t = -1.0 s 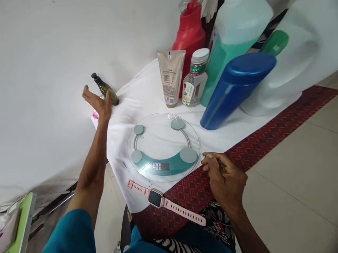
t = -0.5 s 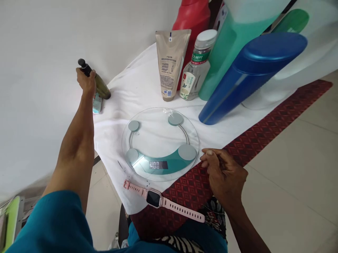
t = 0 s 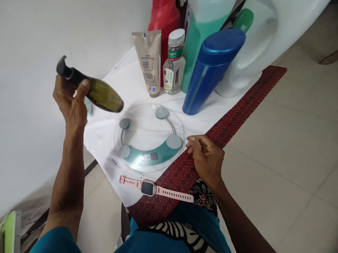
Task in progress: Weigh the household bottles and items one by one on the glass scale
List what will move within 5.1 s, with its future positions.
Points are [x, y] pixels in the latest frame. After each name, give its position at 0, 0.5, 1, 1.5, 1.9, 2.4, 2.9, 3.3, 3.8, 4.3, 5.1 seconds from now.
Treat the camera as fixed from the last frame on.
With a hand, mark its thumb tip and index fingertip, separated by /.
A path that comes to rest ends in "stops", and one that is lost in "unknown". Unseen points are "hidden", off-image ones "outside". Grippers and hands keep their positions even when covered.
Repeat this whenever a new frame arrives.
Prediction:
olive green pump bottle: [98, 91] [134, 124] [134, 122] [134, 122] [134, 122] [123, 68] [134, 69] [131, 73] stops
colorful wet wipes pack: [88, 106] [88, 106] [88, 106] [88, 106] [88, 106] [88, 106] [88, 106] [88, 106] [81, 114] [131, 132] [139, 137]
left hand: [94, 85]/[80, 79] [139, 125]/[125, 111] [112, 133]/[113, 118] [102, 147]/[100, 142] [149, 135]/[134, 126] [134, 78]/[122, 73] [143, 80]/[132, 76] [92, 103]/[68, 98] [86, 117]/[80, 120] [131, 147]/[116, 135] [101, 169]/[98, 163]
right hand: [189, 136]/[185, 141] [190, 137]/[185, 142] [191, 137]/[186, 142] [192, 137]/[186, 141] [191, 137]/[186, 143] [194, 137]/[187, 144] [193, 140]/[188, 143] [190, 139]/[189, 142] [185, 139]/[186, 142] [185, 140]/[184, 143] [213, 164]/[212, 176]

